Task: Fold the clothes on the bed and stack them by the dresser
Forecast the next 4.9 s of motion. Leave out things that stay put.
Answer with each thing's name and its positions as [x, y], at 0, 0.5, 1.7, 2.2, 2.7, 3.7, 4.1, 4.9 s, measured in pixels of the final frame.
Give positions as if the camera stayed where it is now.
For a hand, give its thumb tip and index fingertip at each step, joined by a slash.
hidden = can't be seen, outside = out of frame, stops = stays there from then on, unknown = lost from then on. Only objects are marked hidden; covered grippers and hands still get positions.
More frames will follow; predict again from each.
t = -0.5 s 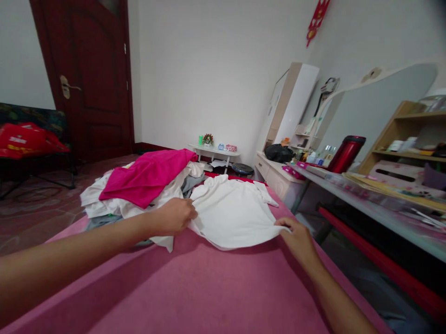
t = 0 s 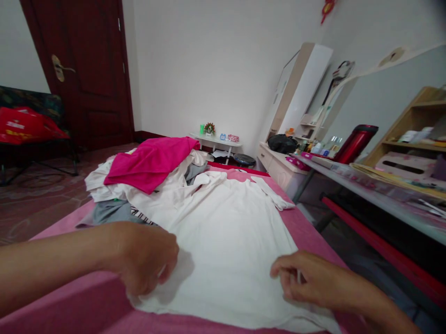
white long-sleeved shirt: [231, 241] [228, 232] [236, 227] [238, 228] [235, 233] [234, 228] [233, 226] [229, 231]
left hand: [145, 280]/[157, 297] [226, 186]/[226, 182] [232, 181]/[228, 184] [235, 186]/[231, 181] [231, 199]/[226, 189] [221, 207]/[218, 197] [227, 206]/[229, 192] [226, 211]/[221, 200]
right hand: [291, 287]/[273, 283] [240, 193]/[240, 187] [262, 182]/[261, 180] [251, 187]/[251, 183] [251, 196]/[255, 192] [259, 208]/[259, 203] [242, 205]/[242, 198] [234, 205]/[236, 199]

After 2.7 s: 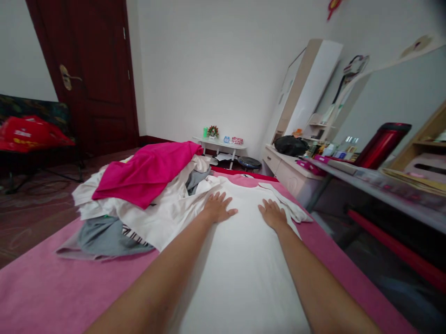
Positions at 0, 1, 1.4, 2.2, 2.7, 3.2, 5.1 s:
white long-sleeved shirt: [244, 250] [243, 245] [242, 244] [237, 250] [227, 248] [242, 265] [249, 246]
left hand: [238, 211]/[232, 199] [227, 221]/[224, 209] [234, 221]/[236, 204] [233, 226]/[227, 212] [183, 209]/[186, 193] [179, 148]/[173, 147] [208, 275]/[201, 266]
right hand: [261, 206]/[264, 200] [270, 220]/[269, 214] [252, 219]/[250, 210] [242, 217]/[244, 209] [247, 217]/[243, 214] [227, 224]/[218, 222] [249, 168]/[249, 168]

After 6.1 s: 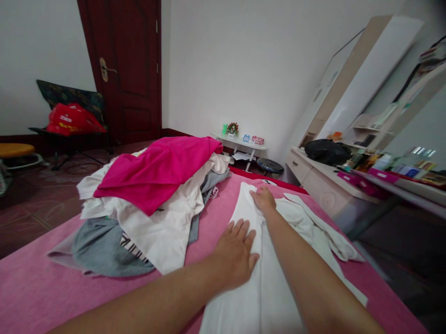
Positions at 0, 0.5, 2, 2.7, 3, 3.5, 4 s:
white long-sleeved shirt: [268, 255] [269, 260] [282, 313] [280, 326] [283, 321] [272, 302] [272, 281]
right hand: [253, 190]/[260, 187] [256, 189]/[257, 179] [267, 228]/[261, 218] [275, 226]/[269, 214] [271, 227]/[265, 217] [267, 213]/[265, 214] [280, 209]/[281, 209]

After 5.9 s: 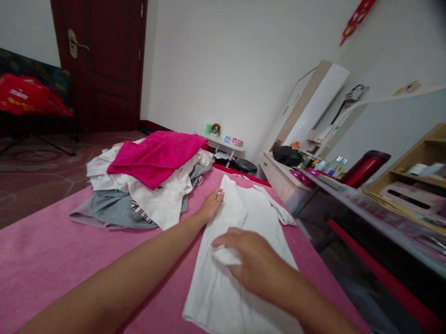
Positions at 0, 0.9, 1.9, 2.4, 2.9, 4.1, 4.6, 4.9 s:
white long-sleeved shirt: [251, 227] [253, 222] [247, 261] [247, 258] [248, 261] [240, 235] [233, 228] [228, 222]
left hand: [223, 194]/[224, 190] [228, 212]/[234, 213] unknown
right hand: [236, 262]/[215, 246] [227, 249]/[220, 231] [235, 223]/[239, 242] [236, 233]/[243, 237] [246, 248]/[244, 235] [221, 186]/[229, 179] [225, 180]/[227, 179] unknown

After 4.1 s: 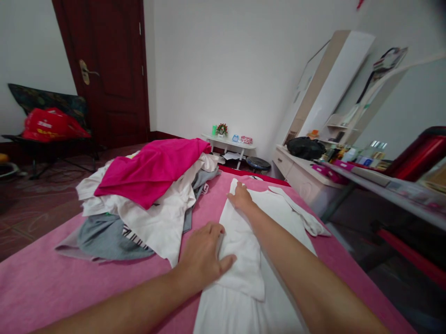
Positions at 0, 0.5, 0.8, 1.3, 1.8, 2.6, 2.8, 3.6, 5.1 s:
white long-sleeved shirt: [256, 255] [247, 245] [239, 240] [254, 247] [254, 259] [247, 256] [247, 252] [233, 243] [238, 299]
left hand: [231, 256]/[224, 236] [230, 255]/[234, 243] [217, 232]/[221, 229] [218, 237]/[220, 231] [219, 239]/[228, 230] [243, 200]/[237, 180] [244, 194]/[234, 185] [225, 164]/[221, 162] outside
right hand: [229, 193]/[237, 184] [234, 185]/[236, 183] unknown

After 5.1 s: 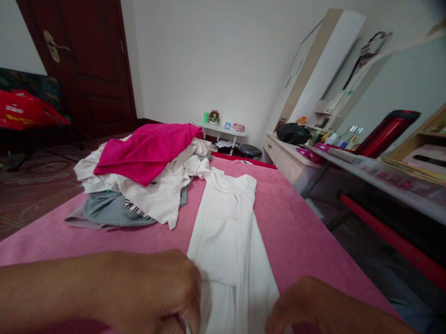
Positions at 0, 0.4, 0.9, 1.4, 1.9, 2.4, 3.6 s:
white long-sleeved shirt: [226, 241] [223, 228] [224, 223] [226, 222] [227, 224] [227, 229] [229, 231]
left hand: outside [227, 186]/[230, 183] [239, 188]/[228, 181] [233, 177]/[229, 174] [231, 174]/[227, 174] [227, 193]/[239, 192] [242, 195]/[241, 193]
right hand: [285, 333]/[278, 327] [233, 228]/[237, 236] [234, 232]/[237, 238] [246, 215]/[245, 217] [249, 180]/[253, 172] [248, 180]/[248, 180] unknown

